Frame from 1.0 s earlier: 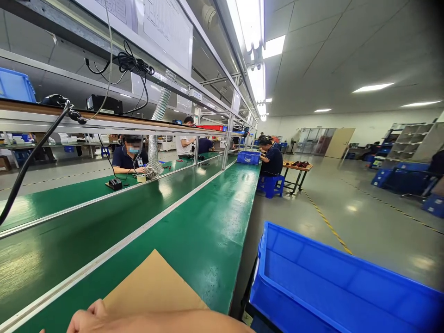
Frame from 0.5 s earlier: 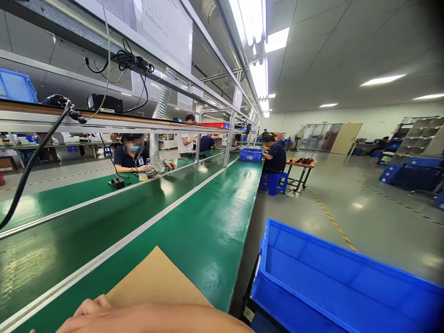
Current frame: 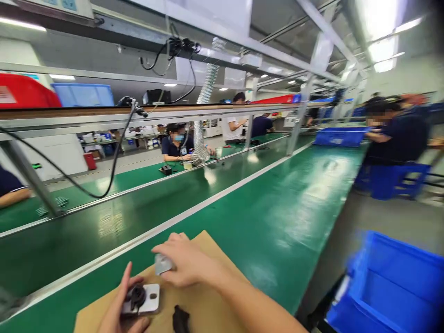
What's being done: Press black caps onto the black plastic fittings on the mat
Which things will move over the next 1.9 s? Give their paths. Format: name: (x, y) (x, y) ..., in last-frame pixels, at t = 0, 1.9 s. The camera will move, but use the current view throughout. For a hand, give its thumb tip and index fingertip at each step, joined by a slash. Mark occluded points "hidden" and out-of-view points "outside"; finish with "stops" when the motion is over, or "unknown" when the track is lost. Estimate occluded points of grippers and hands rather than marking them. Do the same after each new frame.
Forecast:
small square metal block: (163, 264) (190, 270)
right hand: (161, 283)/(152, 257) outside

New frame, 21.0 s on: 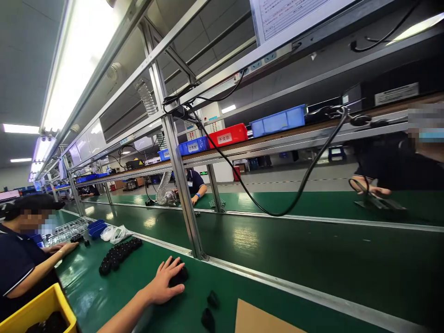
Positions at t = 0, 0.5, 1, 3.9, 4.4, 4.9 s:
bunch of round black caps: (178, 275) (215, 286) (224, 280) (221, 275) stops
left hand: (184, 287)/(185, 263) (222, 306)/(227, 275) (233, 301)/(233, 280) outside outside outside

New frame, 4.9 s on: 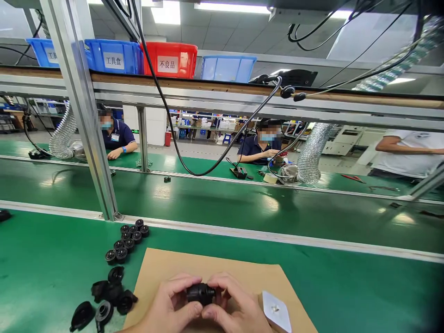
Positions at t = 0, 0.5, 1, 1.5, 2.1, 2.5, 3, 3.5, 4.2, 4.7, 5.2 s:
round black plastic cap: (194, 293) (193, 291) (194, 295) (194, 295) (187, 277) (189, 278) (193, 291) (192, 292) (192, 293) (194, 300) (196, 299)
black plastic fitting: (207, 294) (206, 293) (207, 297) (207, 296) (193, 309) (207, 290) (209, 291) (208, 292) (206, 295) (207, 300) (208, 300)
left hand: (202, 308)/(204, 282) (202, 307)/(201, 280) (204, 311)/(202, 284) (203, 308)/(202, 284) (194, 283)/(192, 268) (195, 287)/(193, 271) (200, 304)/(204, 285) (201, 305)/(201, 283) (201, 304)/(200, 284) (204, 315)/(204, 292) (203, 316)/(204, 289)
right hand: (203, 307)/(206, 293) (213, 301)/(204, 287) (212, 302)/(201, 289) (209, 308)/(205, 293) (204, 323)/(203, 300) (207, 302)/(202, 290) (209, 302)/(202, 286) (207, 303)/(205, 289) (211, 305)/(203, 285) (205, 304)/(217, 314) (205, 302)/(210, 305)

